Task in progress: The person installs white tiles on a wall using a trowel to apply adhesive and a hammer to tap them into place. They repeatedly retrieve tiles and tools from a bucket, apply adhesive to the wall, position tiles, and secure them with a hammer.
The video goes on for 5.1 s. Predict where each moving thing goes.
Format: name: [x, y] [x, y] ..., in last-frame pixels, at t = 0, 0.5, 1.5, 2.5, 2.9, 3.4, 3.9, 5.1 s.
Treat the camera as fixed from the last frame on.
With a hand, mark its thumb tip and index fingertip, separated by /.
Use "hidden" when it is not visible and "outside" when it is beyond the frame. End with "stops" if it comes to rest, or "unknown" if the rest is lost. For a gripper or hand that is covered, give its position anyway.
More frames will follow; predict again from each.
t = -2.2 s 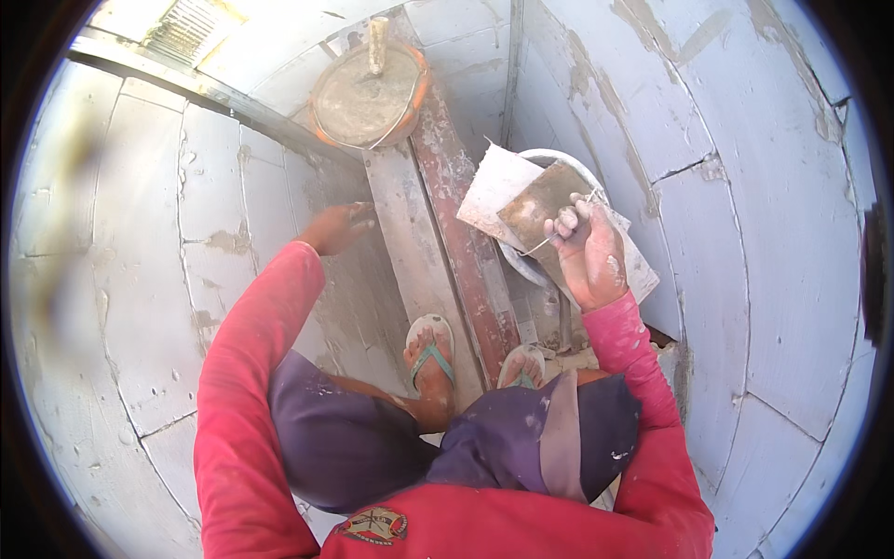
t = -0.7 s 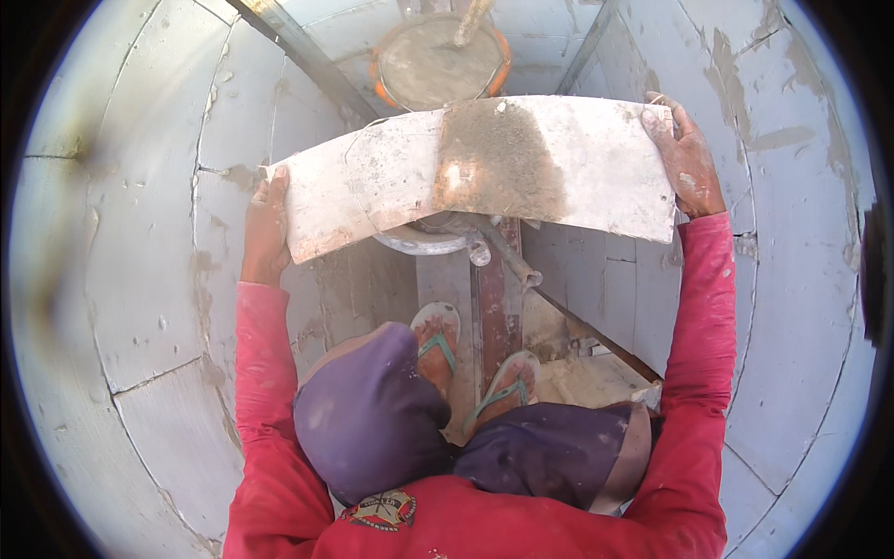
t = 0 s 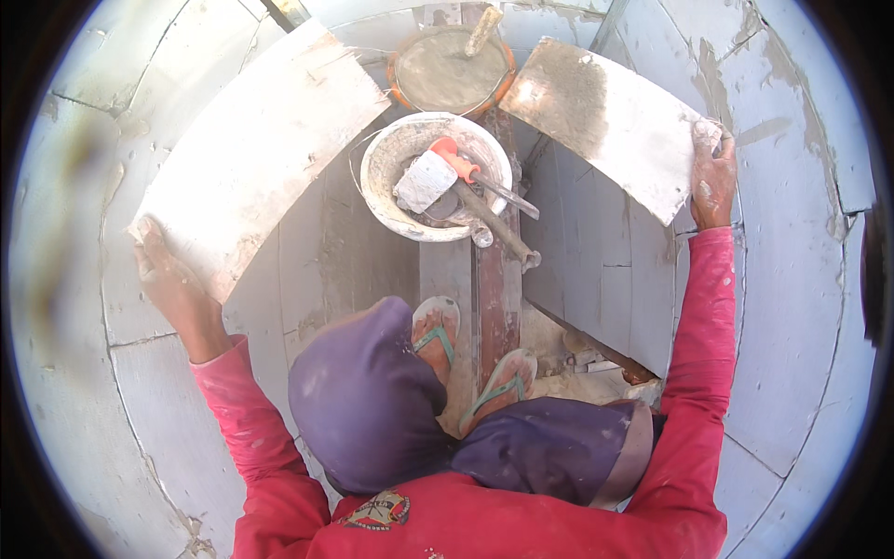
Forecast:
plain whitish plywood board: [258, 157] [288, 165] [299, 167] [312, 201] [319, 200] [320, 206] [328, 209] [291, 216]
cement-stained plywood board: [608, 123] [462, 80] [453, 88] stops
white block wound with string: [425, 182] [425, 182] [408, 186] [415, 83] [431, 44] outside [460, 58] [447, 53]
red plumb bob: hidden hidden hidden [345, 135] [321, 103] [364, 76] [445, 77] [452, 78]
left hand: [149, 227]/[158, 213] [218, 239]/[234, 222] [266, 206]/[264, 197] [288, 217]/[286, 210] [294, 215]/[292, 209] [296, 222]/[295, 216] [304, 220]/[302, 216] [270, 231]/[268, 228]
right hand: [697, 126]/[704, 124] [513, 67]/[532, 67] [411, 167]/[411, 160] [387, 83]/[386, 90] outside outside [438, 57]/[457, 50] [365, 164]/[365, 162]

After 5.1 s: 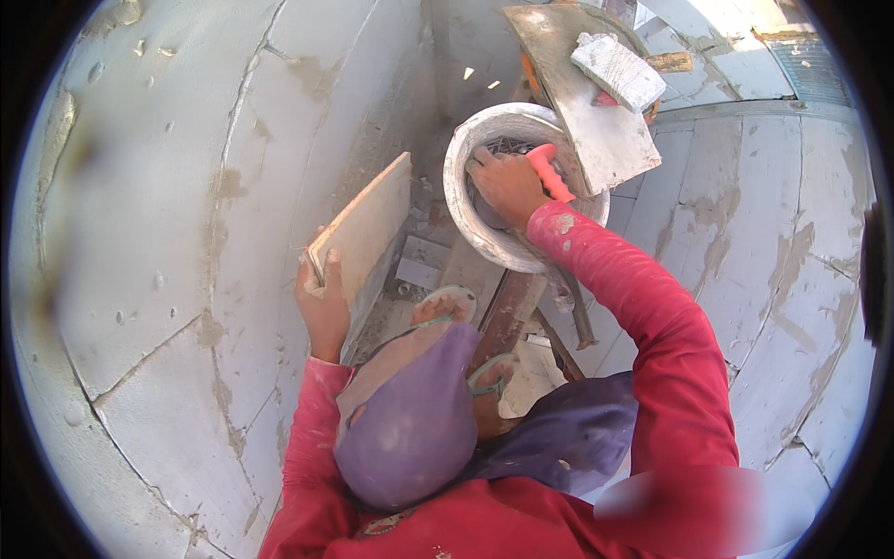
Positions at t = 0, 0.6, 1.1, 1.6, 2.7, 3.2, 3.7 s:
plain whitish plywood board: [363, 226] [332, 255] [358, 344] [459, 336] [527, 301] [570, 336] [576, 349]
left hand: [332, 253]/[321, 233] [301, 302]/[295, 282] [300, 361]/[301, 349] [421, 289]/[421, 285] [498, 265]/[491, 252] [559, 382]/[559, 366] [658, 434]/[661, 420]
right hand: [483, 179]/[483, 174] [466, 164]/[470, 160] [434, 191]/[437, 180] [478, 174]/[479, 178] [650, 331]/[648, 325] [564, 386]/[562, 374] [618, 511]/[618, 496]

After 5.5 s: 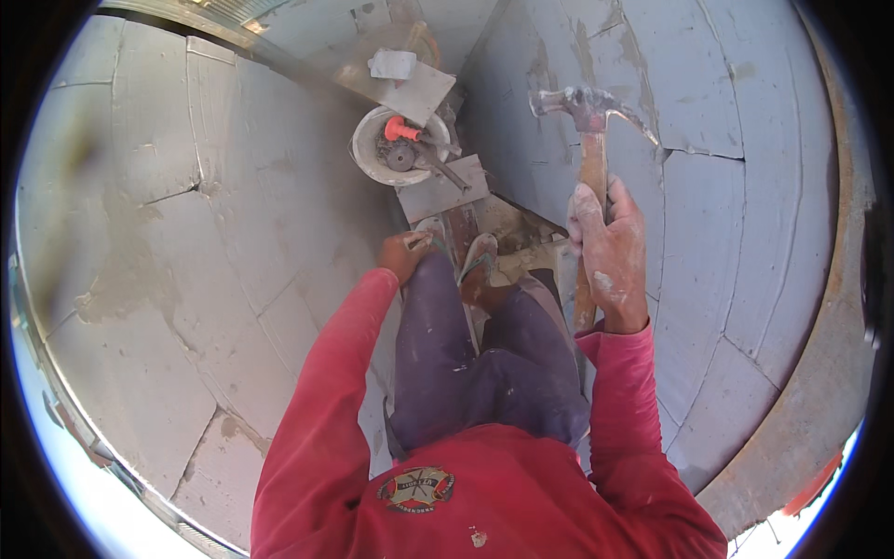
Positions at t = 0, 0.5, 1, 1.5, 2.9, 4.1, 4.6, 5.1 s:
plain whitish plywood board: [443, 190] [456, 164] [447, 170] [443, 176] [436, 181] [432, 196] [431, 169] [258, 76]
claw hammer with wooden handle: [592, 175] [493, 181] [475, 186] [465, 195] [466, 202] [489, 182] [520, 165] [393, 88]
left hand: [426, 239]/[427, 235] [460, 177]/[462, 172] [455, 181]/[458, 177] [454, 186]/[456, 181] [451, 192]/[455, 187] [406, 204]/[404, 203] [396, 187]/[401, 180] [232, 99]/[219, 90]
right hand: [595, 174]/[582, 181] [487, 182]/[490, 184] [469, 197]/[477, 193] [463, 205]/[472, 202] [464, 210]/[472, 209] [477, 187]/[487, 186] [508, 173]/[520, 171] [377, 98]/[385, 104]

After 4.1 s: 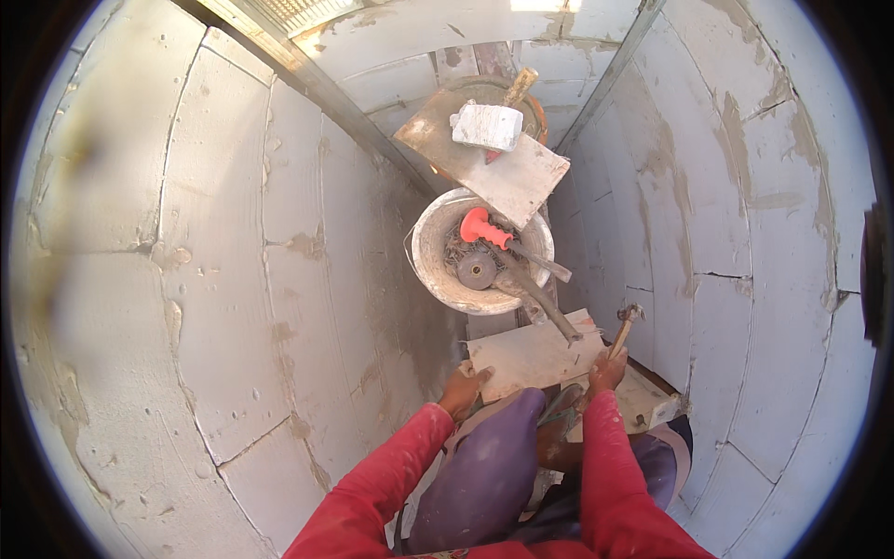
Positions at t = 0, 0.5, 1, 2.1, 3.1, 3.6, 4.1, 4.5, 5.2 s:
plain whitish plywood board: [535, 356] [614, 377] hidden [336, 60] [340, 80] [335, 81] [335, 85] stops
claw hammer with wooden handle: [620, 340] [735, 353] [666, 62] [363, 118] [373, 107] [373, 97] [374, 99] [363, 107] [373, 108]
left hand: [492, 369]/[486, 362] [523, 435]/[524, 388] unknown
right hand: [601, 347]/[615, 344] [716, 371]/[728, 364] [633, 48]/[626, 128] [350, 120]/[354, 125] [365, 112]/[364, 120] [363, 103]/[368, 107] [360, 105]/[367, 109] [351, 115]/[355, 119] [360, 114]/[361, 122]

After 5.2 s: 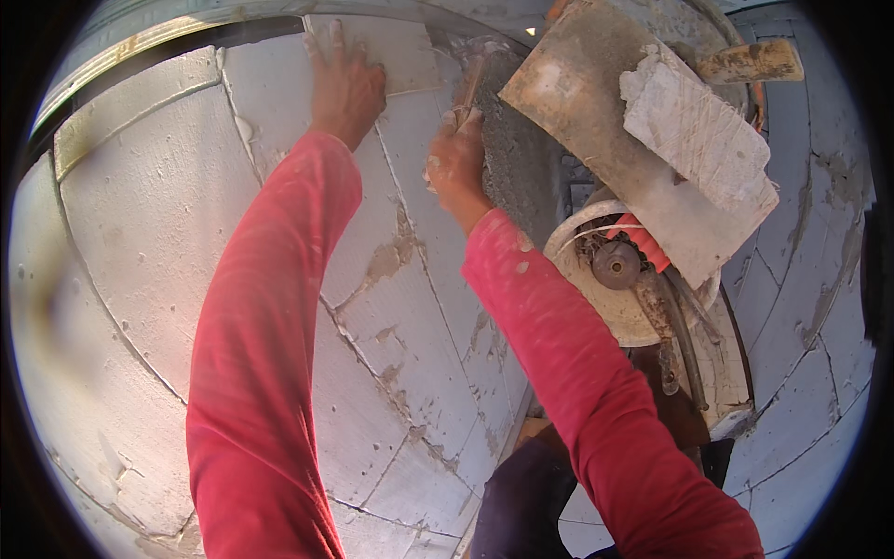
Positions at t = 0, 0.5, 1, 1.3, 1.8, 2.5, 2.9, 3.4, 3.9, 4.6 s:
claw hammer with wooden handle: [468, 95] [461, 104] [491, 87] [488, 92] [458, 94] [456, 93] [447, 101] [448, 97] [453, 136] [557, 449]
left hand: [373, 94]/[375, 61] [370, 92]/[371, 69] [380, 72]/[370, 72] [375, 90]/[374, 64] [379, 69]/[367, 70] [376, 84]/[373, 61] [379, 74]/[367, 75] [370, 80]/[365, 60] [370, 102]/[370, 84] [489, 415]/[480, 401]
right hand: [444, 120]/[449, 125] [450, 126]/[456, 130] [464, 107]/[467, 110] [466, 114]/[468, 117] [444, 122]/[450, 125] [441, 118]/[447, 123] [438, 122]/[441, 129] [439, 122]/[438, 130] [444, 154]/[442, 160] [562, 511]/[585, 474]

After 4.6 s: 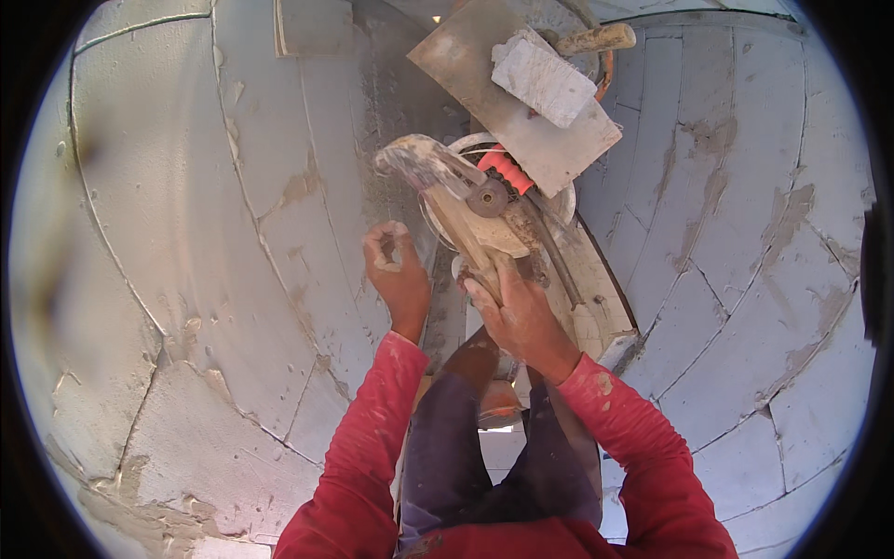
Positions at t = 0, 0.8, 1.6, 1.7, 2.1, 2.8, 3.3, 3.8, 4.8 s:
cement-stained plywood board: [517, 92] [514, 91] [508, 198] [507, 193] [497, 122] [499, 60] [525, 58] [535, 50] [552, 83]
white block wound with string: [542, 80] [538, 74] [523, 200] [524, 195] [508, 133] [490, 62] [527, 60] [523, 34] [542, 58]
claw hammer with wooden handle: [458, 224] [612, 77] [621, 237] [622, 233] [757, 151] [658, 60] [657, 15] [654, 23] [678, 125]
orange mortar bucket with trowel: [542, 49] [542, 49] [542, 49] [542, 49] [542, 49] [556, 38] [564, 21] [575, 25] [580, 68]
left hand: [401, 228]/[392, 222] [501, 92]/[484, 96] [449, 258]/[455, 227] [443, 252]/[448, 222] [413, 119]/[438, 104] [461, 19]/[479, 19] [483, 28]/[492, 27] [481, 16]/[471, 17] [487, 177]/[481, 168]
right hand: [477, 286]/[486, 252] [596, 113]/[609, 89] [575, 288]/[585, 239] [573, 285]/[583, 236] [688, 177]/[689, 135] [633, 56]/[623, 55] [633, 14]/[623, 14] [634, 23]/[626, 18] [652, 123]/[649, 115]

